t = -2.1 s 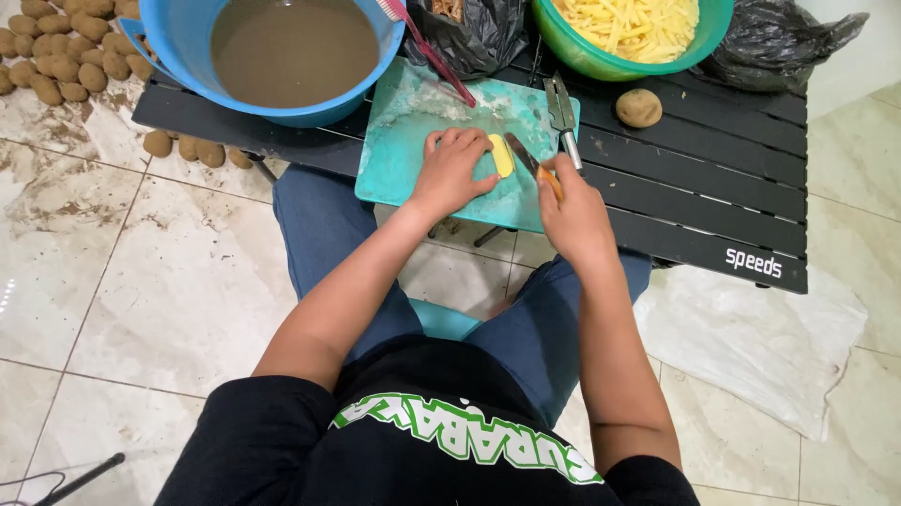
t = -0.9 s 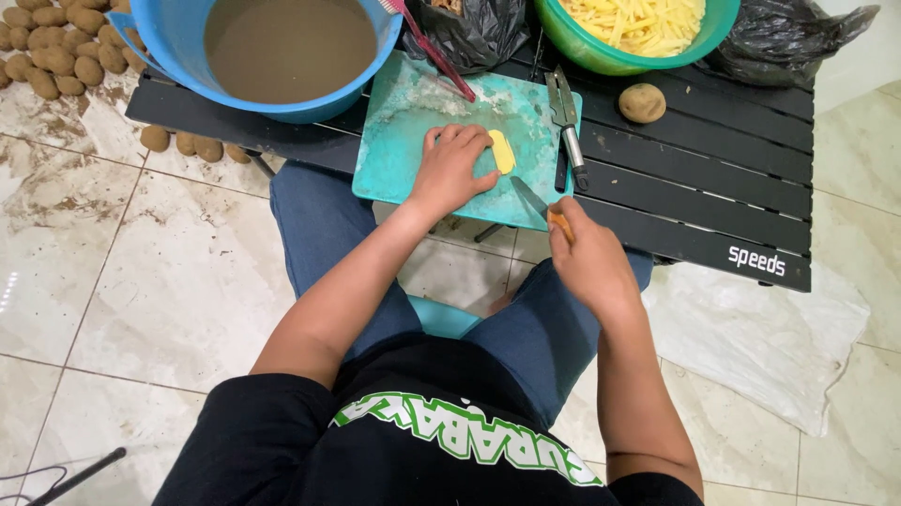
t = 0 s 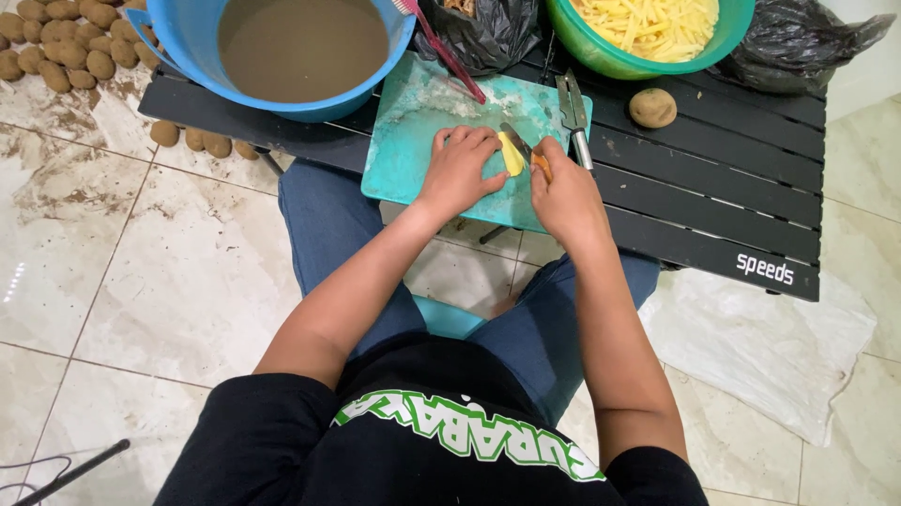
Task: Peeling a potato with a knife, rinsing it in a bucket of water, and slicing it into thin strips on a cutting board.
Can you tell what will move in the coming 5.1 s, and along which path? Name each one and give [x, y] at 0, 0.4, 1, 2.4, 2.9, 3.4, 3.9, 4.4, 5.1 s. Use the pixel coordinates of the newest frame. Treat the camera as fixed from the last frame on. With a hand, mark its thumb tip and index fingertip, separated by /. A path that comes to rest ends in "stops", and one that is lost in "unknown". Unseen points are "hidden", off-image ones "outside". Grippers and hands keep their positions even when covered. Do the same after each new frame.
knife with orange handle: [532, 157] [539, 184] [549, 184] [543, 195] [551, 221] [576, 196] [546, 197] [543, 195] [553, 199]
peeled yellow potato slices: [511, 155] [508, 156] [509, 155] [511, 156] [510, 157] [513, 152] [507, 158] [503, 153] [468, 116]
left hand: [505, 175]/[499, 149] [506, 177]/[497, 151] [506, 176]/[499, 150] [506, 176]/[495, 151] [507, 176]/[492, 156] [489, 157]/[496, 153] [489, 159]/[498, 156] [486, 121]/[484, 127] [476, 94]/[485, 94]
right hand: [538, 170]/[534, 157] [545, 201]/[541, 187] [554, 202]/[551, 188] [551, 213]/[545, 197] [557, 238]/[551, 221] [589, 208]/[587, 197] [559, 205]/[556, 193] [557, 202]/[552, 190] [569, 206]/[564, 193]

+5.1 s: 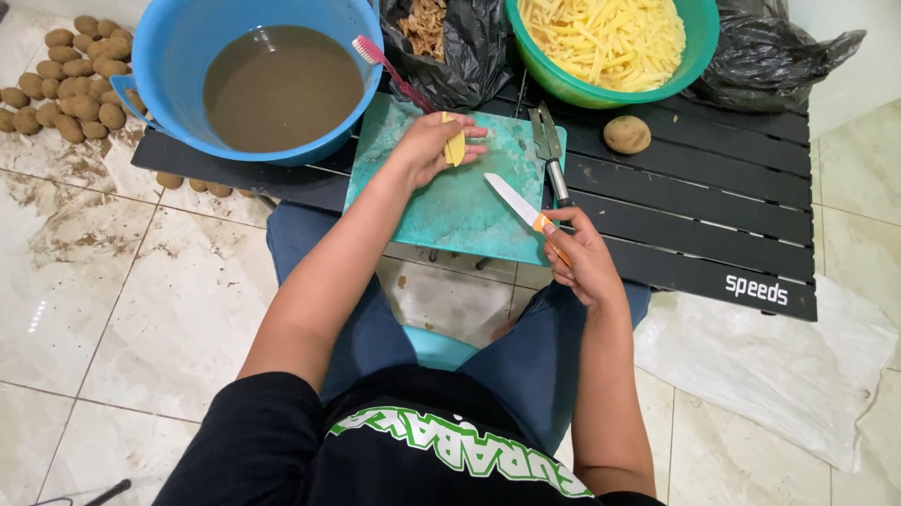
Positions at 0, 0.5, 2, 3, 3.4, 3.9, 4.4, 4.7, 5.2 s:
knife with orange handle: [534, 219] [552, 203] [586, 201] [528, 198] [500, 253] [468, 292] [460, 307] stops
whole unpeeled potato: [626, 135] [626, 135] [626, 135] [626, 135] [626, 135] [626, 135] [626, 135] [581, 144] [580, 151]
left hand: [459, 121]/[469, 120] [481, 139]/[486, 126] outside outside [508, 3]/outside [496, 94]/[498, 85] [454, 192]/[452, 195] [450, 195]/[451, 203] [455, 189]/[449, 204]
right hand: [548, 226]/[545, 213] [551, 219]/[549, 209] [526, 240]/[525, 224] [492, 264]/[492, 241] [487, 274]/[485, 253] [473, 249]/[474, 216] [505, 210]/[504, 186] [574, 154]/[606, 115] [576, 157]/[604, 126]

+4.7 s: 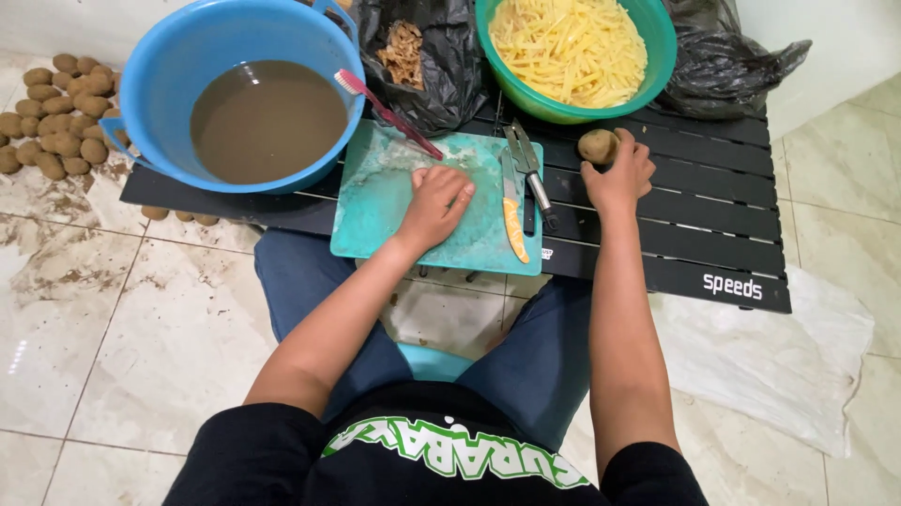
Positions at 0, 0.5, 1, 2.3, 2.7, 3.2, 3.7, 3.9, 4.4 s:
whole unpeeled potato: [598, 146] [595, 155] [512, 180] [345, 128] [349, 118] [353, 106] [356, 93] [350, 76] [366, 90]
pink toothbrush: [389, 115] [389, 115] [389, 115] [433, 121] [499, 131] [524, 152] [518, 153] [516, 155] [462, 154]
left hand: [473, 185]/[472, 194] [478, 181]/[469, 195] [518, 178]/[515, 154] [362, 137]/[346, 110] [359, 137]/[361, 103] [355, 123]/[354, 100] [362, 96]/[358, 87] [360, 54]/[368, 58] [369, 116]/[384, 87]
right hand: [585, 167]/[616, 134] [585, 171]/[612, 146] [506, 199]/[530, 165] [449, 150]/[457, 132] [475, 157]/[478, 160] [504, 186]/[491, 171] [484, 189]/[484, 181] [479, 202]/[486, 168] [456, 196]/[455, 177]

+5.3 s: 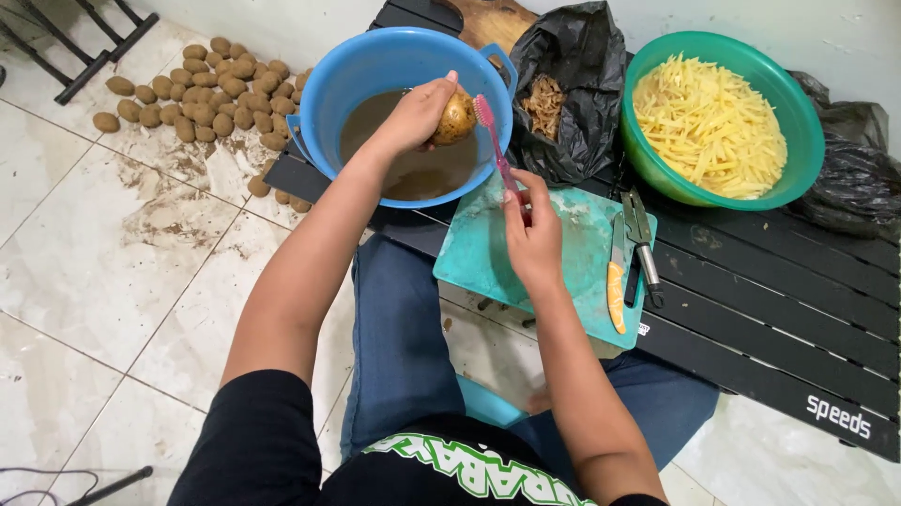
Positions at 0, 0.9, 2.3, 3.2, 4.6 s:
whole unpeeled potato: [450, 117] [448, 124] [431, 144] [449, 115] [448, 121]
left hand: [451, 75]/[464, 102] [455, 88]/[456, 102] [437, 163]/[430, 132] [450, 86]/[454, 105] [447, 88]/[454, 108]

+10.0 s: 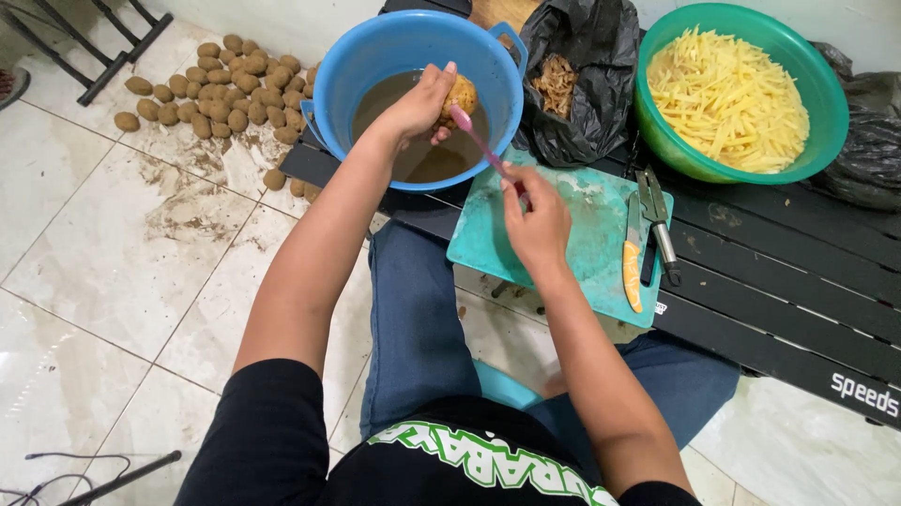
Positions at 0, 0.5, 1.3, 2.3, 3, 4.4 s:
whole unpeeled potato: [456, 98] [456, 101] [459, 101] [422, 81] [436, 93] [451, 101]
pink toothbrush: [493, 159] [501, 151] [497, 155] [496, 127] [504, 101] [500, 133]
left hand: [451, 65]/[451, 85] [454, 65]/[447, 87] [455, 67]/[450, 87] [435, 63]/[411, 62] [432, 66]/[424, 74] [448, 67]/[470, 105]
right hand: [506, 186]/[507, 172] [514, 178]/[515, 164] [512, 182]/[514, 170] [512, 154]/[512, 133] [520, 112]/[512, 104] [504, 162]/[505, 139]

